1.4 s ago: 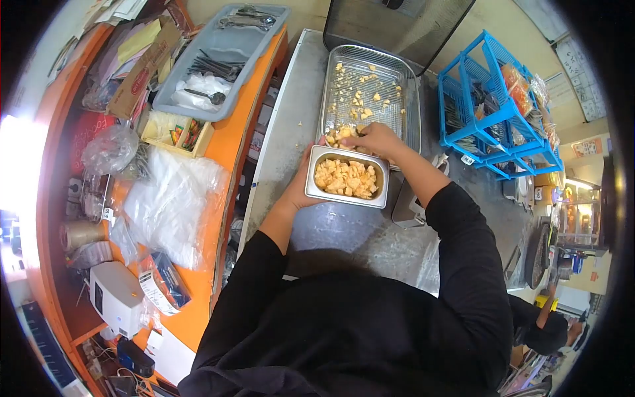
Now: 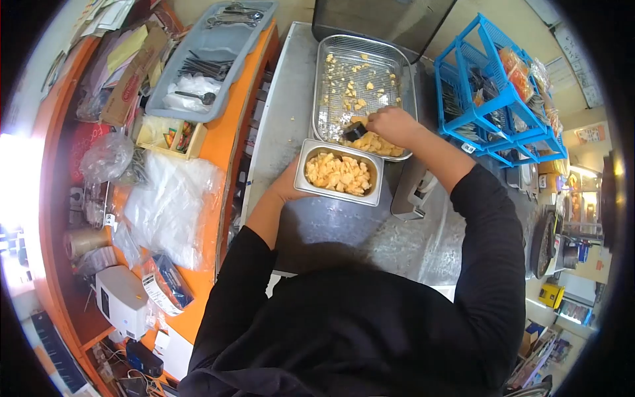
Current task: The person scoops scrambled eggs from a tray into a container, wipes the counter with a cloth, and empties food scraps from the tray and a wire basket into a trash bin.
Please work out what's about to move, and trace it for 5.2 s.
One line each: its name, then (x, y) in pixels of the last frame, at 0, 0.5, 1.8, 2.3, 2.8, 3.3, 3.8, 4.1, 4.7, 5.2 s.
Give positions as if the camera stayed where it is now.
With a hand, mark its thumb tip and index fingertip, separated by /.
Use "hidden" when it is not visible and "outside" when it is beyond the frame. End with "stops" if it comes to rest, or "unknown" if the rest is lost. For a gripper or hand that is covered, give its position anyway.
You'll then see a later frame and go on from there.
small steel food container: (338, 173) (343, 173) (352, 178) stops
black measuring scoop: (355, 131) (374, 137) (385, 108) (385, 136) (394, 141) (388, 136) (377, 161) (375, 176) (371, 103) (384, 123)
left hand: (331, 196)/(328, 152) (335, 193)/(331, 157) (342, 194)/(342, 160) (344, 194)/(342, 156) (346, 195)/(342, 159) (345, 194)/(342, 158) (348, 198)/(340, 156) (347, 201)/(339, 160) (341, 198)/(339, 164) (342, 193)/(343, 163)
right hand: (383, 128)/(375, 128) (378, 150)/(387, 143) (404, 125)/(398, 113) (408, 136)/(403, 135) (401, 159)/(408, 148) (382, 142)/(400, 140) (402, 182)/(397, 170) (397, 199)/(390, 183) (389, 124)/(381, 117) (414, 122)/(400, 119)

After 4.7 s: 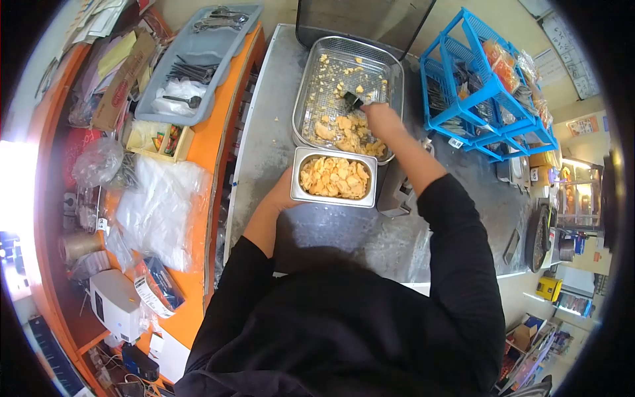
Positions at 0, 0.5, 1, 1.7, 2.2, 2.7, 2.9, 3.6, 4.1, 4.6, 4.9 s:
small steel food container: (334, 178) (333, 175) (334, 176) (335, 178) (333, 179) (334, 180) (331, 183) (331, 188) (321, 195) (314, 176) (312, 176)
black measuring scoop: (354, 101) (367, 120) (384, 140) (376, 140) (343, 151) (324, 173) (335, 169) (382, 129) (328, 130) (315, 133) (327, 131)
left hand: (324, 195)/(322, 162) (325, 191)/(326, 161) (326, 193)/(325, 161) (325, 196)/(322, 163) (328, 198)/(325, 162) (330, 200)/(326, 166) (331, 199)/(327, 165) (321, 204)/(319, 170) (312, 213)/(311, 179) (307, 194)/(302, 157) (306, 194)/(304, 154)
right hand: (373, 121)/(365, 114) (397, 118)/(382, 115) (405, 141)/(400, 141) (370, 153)/(392, 151) (342, 169)/(367, 165) (341, 198)/(342, 193) (358, 192)/(355, 185) (396, 141)/(397, 141) (332, 134)/(336, 138) (329, 136)/(328, 133) (344, 135)/(341, 134)

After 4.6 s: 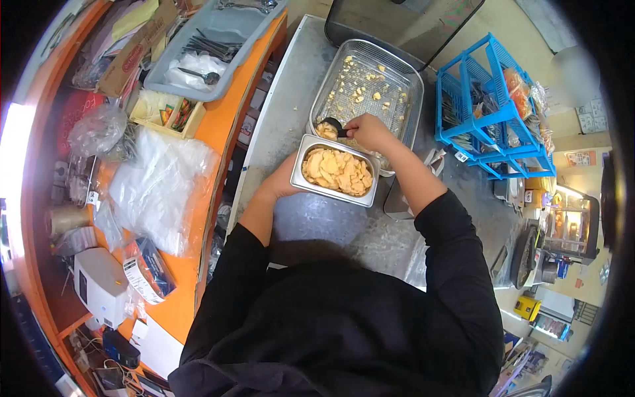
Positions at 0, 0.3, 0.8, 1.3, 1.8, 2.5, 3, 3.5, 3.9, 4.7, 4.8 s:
small steel food container: (336, 171) (337, 170) (339, 174) (339, 176) (338, 178) (340, 177) (341, 178) (341, 179) (341, 183) (401, 266) (416, 265)
black measuring scoop: (333, 128) (348, 128) (351, 176) (365, 172) (349, 175) (373, 143) (404, 157) (356, 178) (485, 300) stops
left hand: (324, 187)/(322, 149) (326, 188)/(326, 147) (327, 195)/(324, 153) (328, 196)/(325, 156) (327, 196)/(326, 157) (327, 191)/(327, 158) (327, 195)/(323, 159) (290, 178)/(284, 166) (304, 176)/(297, 160) (384, 253)/(386, 236) (399, 251)/(401, 237)
right hand: (350, 133)/(347, 129) (364, 134)/(360, 133) (366, 207)/(360, 193) (385, 191)/(376, 179) (364, 177)/(365, 170) (392, 144)/(380, 142) (410, 151)/(405, 146) (367, 187)/(354, 176) (404, 178)/(398, 168) (423, 271)/(419, 268) (434, 275)/(431, 272)

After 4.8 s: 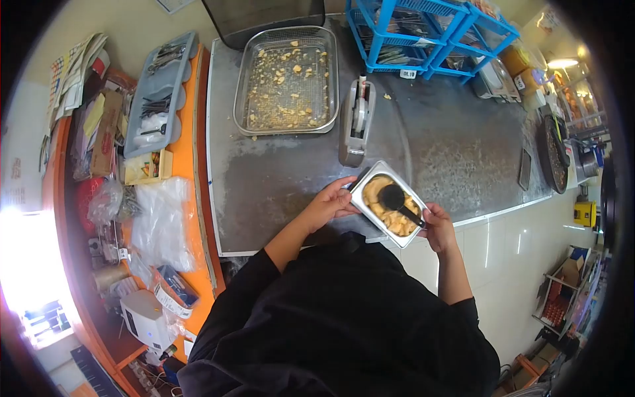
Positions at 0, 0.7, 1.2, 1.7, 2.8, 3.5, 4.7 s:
small steel food container: (390, 204) (436, 145) (437, 142) (371, 72) (265, 61) stops
steel tray with wire basket: (287, 81) (286, 83) (284, 83) (202, 117) (150, 140) (196, 152) (448, 160)
black mesh food cover: (264, 16) (264, 16) (264, 16) (264, 16) (264, 16) (238, 1) (259, 3)
left hand: (350, 195)/(355, 180) (237, 121)/(244, 123) (234, 114)/(238, 115) (166, 187)/(170, 182) (135, 215)/(141, 201) (163, 227)/(160, 218) (402, 177)/(405, 181)
right hand: (425, 208)/(421, 207) (456, 165)/(452, 161) (454, 170)/(452, 162) (411, 94)/(405, 89) (308, 24)/(306, 36) outside (529, 186)/(524, 180)

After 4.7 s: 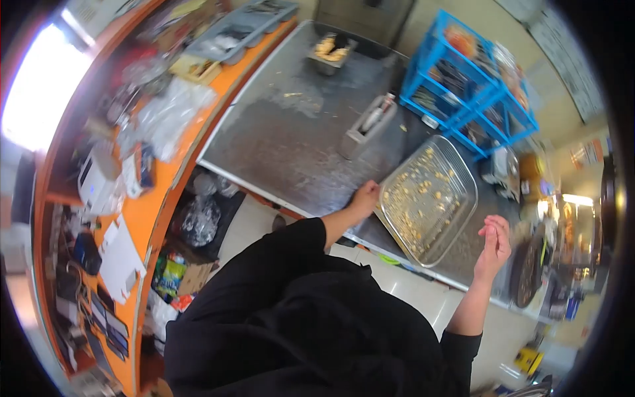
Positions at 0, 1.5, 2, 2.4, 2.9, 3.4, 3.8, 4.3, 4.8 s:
white paper tissue: hidden hidden hidden (18, 252) (36, 285) (187, 128) (330, 71) (313, 101) (283, 77)
left hand: (379, 186)/(380, 192) (118, 306)/(119, 308) (122, 304)/(122, 308) (121, 304)/(121, 308) (118, 311)/(119, 312) (98, 189)/(99, 185) (182, 129)/(185, 122) (172, 132)/(175, 127) (143, 134)/(146, 129)

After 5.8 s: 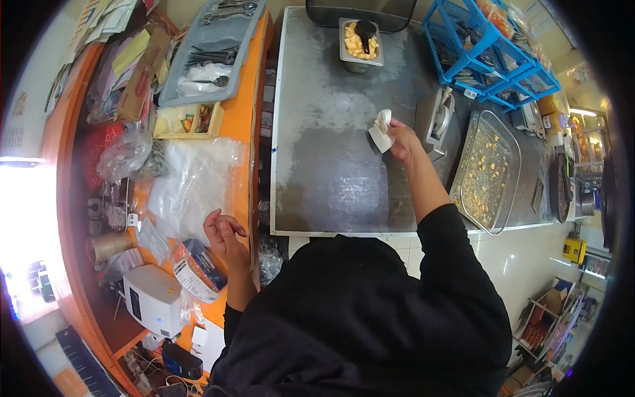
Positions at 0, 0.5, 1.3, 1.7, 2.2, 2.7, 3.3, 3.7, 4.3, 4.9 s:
white paper tissue: (381, 132) (375, 143) (449, 106) (432, 176) (440, 183) (445, 160) (449, 133) (491, 150) hidden hidden
black mesh food cover: (359, 10) (359, 10) (359, 10) (359, 10) (359, 10) (359, 10) (359, 10) (359, 10) outside outside
left hand: (223, 221)/(219, 209) (271, 198)/(269, 186) (318, 183)/(314, 171) (323, 177)/(320, 165) (332, 173)/(330, 160) (310, 182)/(305, 171) (317, 176)/(315, 164) (307, 173)/(306, 162) (274, 161)/(272, 153) (281, 162)/(277, 154)
right hand: (382, 130)/(378, 116) (388, 154)/(378, 146) (450, 108)/(449, 113) (436, 167)/(435, 167) (441, 162)/(442, 165) (469, 93)/(468, 95) (448, 142)/(445, 144) (490, 152)/(492, 149) outside outside

